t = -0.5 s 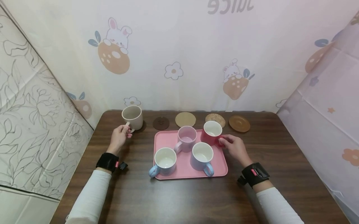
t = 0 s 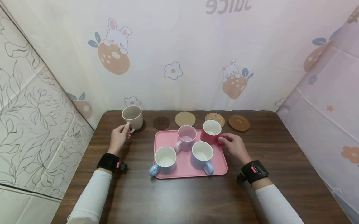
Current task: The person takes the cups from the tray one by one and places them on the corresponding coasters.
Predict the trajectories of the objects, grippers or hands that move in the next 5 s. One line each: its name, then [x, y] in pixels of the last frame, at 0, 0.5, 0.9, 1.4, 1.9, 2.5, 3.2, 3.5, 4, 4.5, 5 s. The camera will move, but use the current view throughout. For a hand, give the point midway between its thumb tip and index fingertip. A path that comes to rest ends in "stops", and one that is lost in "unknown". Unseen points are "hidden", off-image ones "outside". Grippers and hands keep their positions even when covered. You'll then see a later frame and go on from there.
light blue mug: [165, 160] [165, 160] [165, 160] [165, 160] [165, 160] [165, 160] [162, 149] [160, 137] [157, 118] [160, 114] [159, 115]
left hand: [133, 125] [129, 127] [140, 135] [156, 155] [159, 168] [161, 170] [156, 159] [154, 147] [154, 128] [157, 121] [158, 122]

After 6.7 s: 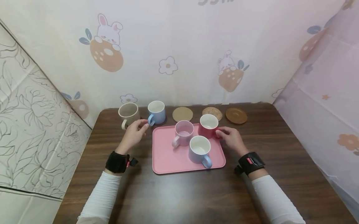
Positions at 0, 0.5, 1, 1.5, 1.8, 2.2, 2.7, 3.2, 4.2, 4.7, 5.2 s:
pink mug: [184, 133] [184, 133] [184, 133] [184, 133] [184, 132] [184, 133] [182, 128] [180, 114] [182, 108] stops
left hand: [152, 123] [171, 131] [179, 141] [182, 142] [182, 143] [181, 143] [178, 138] [178, 122] [183, 115] stops

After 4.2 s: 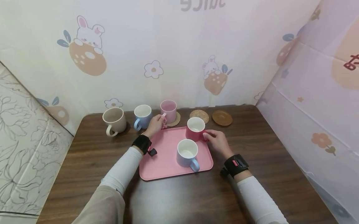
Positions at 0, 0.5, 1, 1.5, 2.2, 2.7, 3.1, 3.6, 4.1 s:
left hand: [170, 118] [170, 117] [169, 117] [163, 118] [148, 133] [144, 143] [145, 146] stops

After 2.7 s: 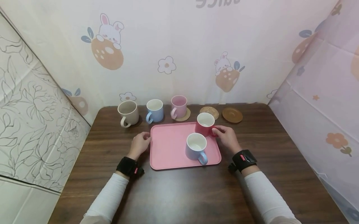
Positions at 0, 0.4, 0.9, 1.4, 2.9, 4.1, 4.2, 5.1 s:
red mug: [205, 124] [206, 124] [205, 124] [206, 126] [212, 106] stops
right hand: [218, 129] [219, 129] [218, 129] [221, 130] [224, 108] [222, 136] [219, 142] [208, 157]

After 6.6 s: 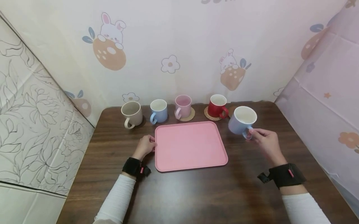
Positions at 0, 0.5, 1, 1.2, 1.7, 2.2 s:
periwinkle blue mug: [243, 121] [246, 112] [243, 106] stops
right hand: [254, 131] [257, 119] [252, 111] stops

